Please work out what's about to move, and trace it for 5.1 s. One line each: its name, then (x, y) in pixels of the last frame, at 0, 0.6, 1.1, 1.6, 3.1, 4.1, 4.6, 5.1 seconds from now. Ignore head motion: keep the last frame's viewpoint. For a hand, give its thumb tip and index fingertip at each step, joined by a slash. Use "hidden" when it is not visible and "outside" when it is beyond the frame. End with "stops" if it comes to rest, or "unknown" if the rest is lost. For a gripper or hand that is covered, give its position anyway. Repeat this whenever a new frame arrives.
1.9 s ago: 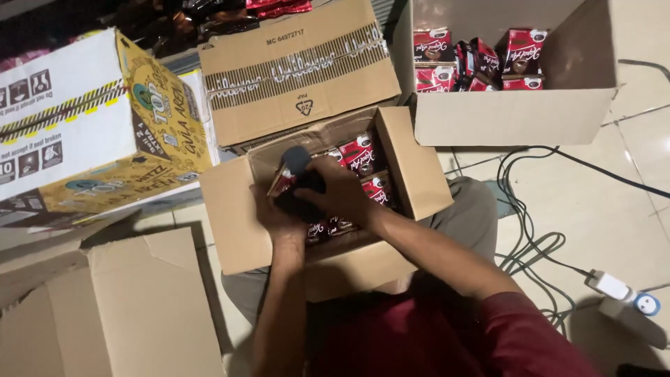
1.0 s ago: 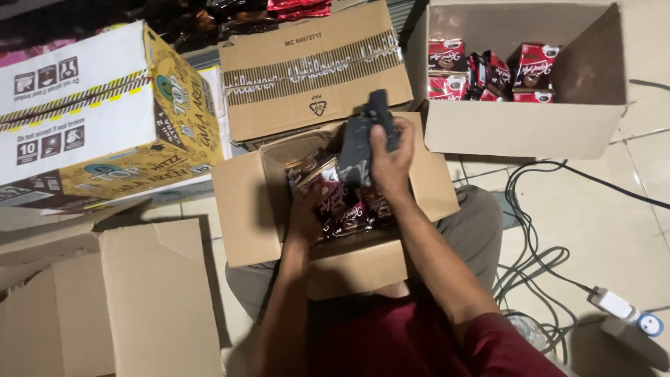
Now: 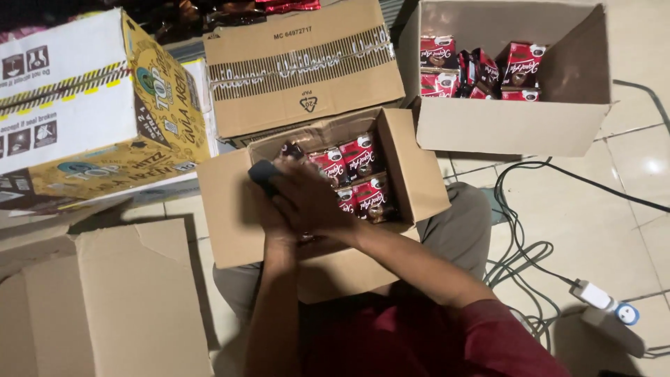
dark grey cloth: (267, 178) (268, 196) (278, 169) (269, 194) (281, 188) (340, 152) (297, 178) (298, 171)
bundle of red coffee sachets: (293, 171) (281, 177) (293, 204) (297, 184) (297, 176) (309, 178) (285, 168) (283, 172)
left hand: (252, 176)/(274, 179) (223, 195)/(261, 180) (279, 186)/(271, 174) (245, 198)/(266, 185) (257, 180)/(282, 177) (335, 193)/(328, 192) (278, 180)/(296, 179) (274, 180)/(294, 173)
right hand: (273, 196)/(271, 176) (279, 215)/(273, 193) (289, 188)/(282, 172) (276, 209)/(269, 195) (287, 210)/(274, 188) (328, 160)/(335, 141) (297, 196)/(297, 182) (296, 191)/(305, 181)

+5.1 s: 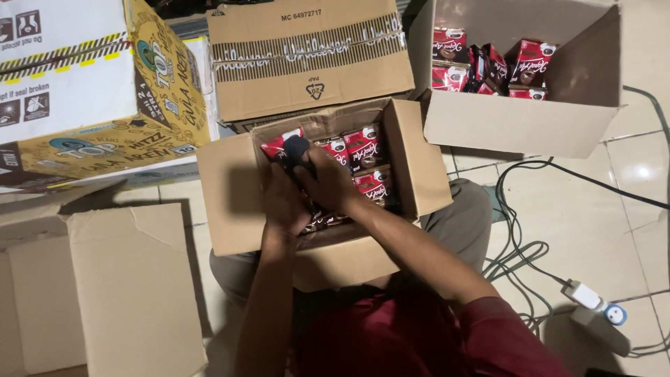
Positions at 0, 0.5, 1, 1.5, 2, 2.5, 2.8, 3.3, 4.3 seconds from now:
dark grey cloth: (296, 155) (292, 161) (291, 168) (322, 154) (339, 139) (297, 142) (272, 160) (302, 152) (351, 164)
bundle of red coffee sachets: (283, 155) (281, 154) (281, 153) (291, 166) (305, 163) (292, 161) (294, 161) (286, 164) (312, 165)
left hand: (273, 163)/(293, 156) (253, 157)/(291, 152) (247, 166)/(280, 157) (293, 168)/(299, 168) (329, 176)/(327, 177) (284, 162)/(308, 167) (286, 157)/(310, 159) (276, 157)/(296, 163) (345, 199)/(341, 203)
right hand: (294, 176)/(303, 166) (296, 183)/(302, 169) (295, 191)/(300, 174) (308, 168)/(320, 154) (328, 153)/(335, 136) (297, 165)/(298, 146) (277, 176)/(279, 160) (305, 170)/(304, 161) (341, 175)/(350, 161)

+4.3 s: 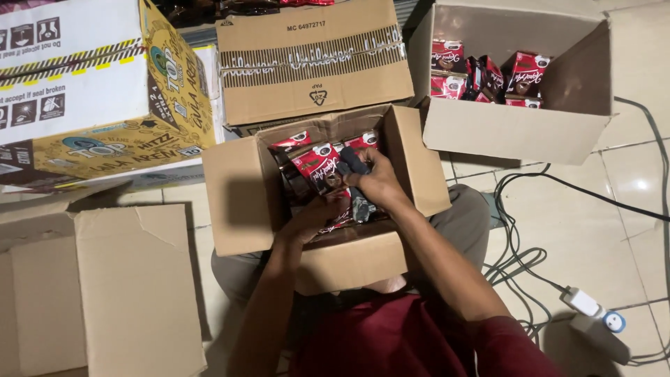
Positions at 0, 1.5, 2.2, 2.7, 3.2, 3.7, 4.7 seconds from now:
dark grey cloth: (354, 170) (330, 159) (296, 174) (289, 154) (298, 153) (289, 201) (330, 173)
bundle of red coffee sachets: (316, 170) (306, 166) (308, 158) (292, 183) (300, 187) (299, 175) (300, 180)
left hand: (348, 203)/(344, 207) (326, 176)/(343, 161) (277, 154)/(305, 147) (270, 168)/(292, 164) (280, 169)/(299, 168) (256, 167)/(284, 166) (272, 158)/(289, 160)
right hand: (344, 181)/(353, 167) (329, 171)/(333, 143) (305, 199)/(301, 169) (289, 175)/(294, 144) (298, 170)/(297, 145) (300, 224)/(291, 195) (328, 194)/(325, 162)

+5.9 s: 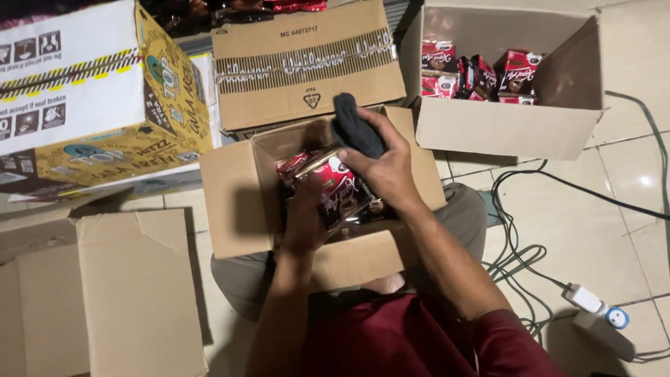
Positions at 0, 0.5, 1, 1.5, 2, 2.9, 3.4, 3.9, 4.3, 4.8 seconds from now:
dark grey cloth: (355, 129) (287, 193) (296, 166) (278, 182) (292, 206) (290, 168) (333, 178) (354, 144) (330, 103) (300, 157)
bundle of red coffee sachets: (332, 185) (312, 173) (296, 184) (302, 173) (295, 177) (285, 185) (305, 188) (323, 167) (318, 174) (318, 196)
left hand: (317, 164)/(328, 168) (263, 174)/(289, 168) (267, 167)/(291, 159) (262, 176)/(290, 171) (284, 179)/(277, 168) (264, 171)/(289, 186) (286, 169)/(288, 169) (340, 177)/(347, 170) (303, 160)/(318, 144) (286, 164)/(303, 160)
right hand: (333, 155)/(352, 108) (294, 214)/(286, 180) (296, 181)/(294, 161) (292, 201)/(281, 184) (301, 220)/(298, 209) (296, 183)/(290, 166) (319, 201)/(332, 160) (333, 161)/(352, 117) (318, 136)/(320, 80) (307, 177)/(296, 151)

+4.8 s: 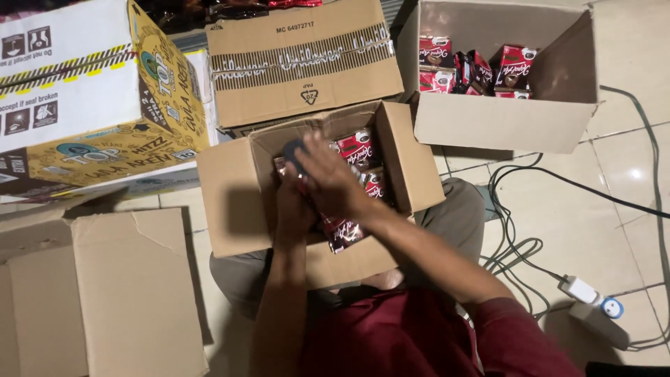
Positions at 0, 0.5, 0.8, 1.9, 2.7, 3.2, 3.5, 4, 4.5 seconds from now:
dark grey cloth: (297, 156) (299, 152) (275, 166) (308, 147) (297, 140) (291, 184) (280, 160) (299, 157) (294, 153)
bundle of red coffee sachets: (316, 196) (304, 185) (316, 170) (302, 174) (298, 177) (300, 164) (305, 189) (291, 175) (286, 176)
left hand: (284, 164)/(301, 160) (254, 169)/(280, 153) (246, 168)/(277, 152) (256, 175)/(291, 160) (258, 174)/(286, 168) (245, 178)/(277, 165) (245, 169)/(292, 159) (241, 180)/(274, 168) (295, 163)/(297, 162)
right hand: (305, 177)/(294, 150) (301, 176)/(298, 146) (288, 195)/(276, 161) (306, 171)/(307, 145) (302, 159)/(298, 137) (296, 209)/(287, 184) (279, 168)/(276, 152) (301, 177)/(297, 151) (298, 173)/(294, 146)

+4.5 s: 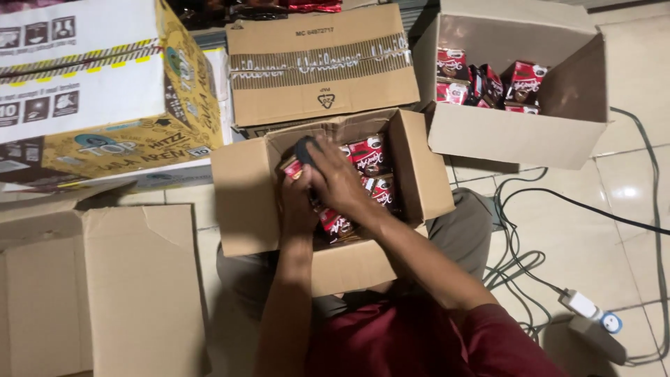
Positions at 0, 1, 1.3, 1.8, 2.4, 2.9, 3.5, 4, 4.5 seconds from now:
dark grey cloth: (307, 152) (338, 153) (306, 175) (290, 171) (292, 168) (319, 159) (310, 151) (347, 161) (357, 148)
bundle of red coffee sachets: (297, 174) (317, 174) (310, 163) (317, 163) (316, 161) (299, 169) (307, 175) (320, 169) (317, 159)
left hand: (307, 162)/(309, 161) (308, 163)/(326, 160) (268, 167)/(295, 165) (263, 169)/(296, 159) (258, 171)/(296, 157) (246, 182)/(287, 151) (295, 168)/(312, 166) (324, 166)/(325, 168) (333, 168)/(332, 176)
right hand: (309, 172)/(307, 145) (330, 173)/(338, 144) (313, 205)/(308, 171) (295, 190)/(290, 165) (299, 186)/(295, 159) (316, 175)/(322, 148) (309, 173)/(308, 148) (332, 175)/(342, 147) (345, 162)/(355, 133)

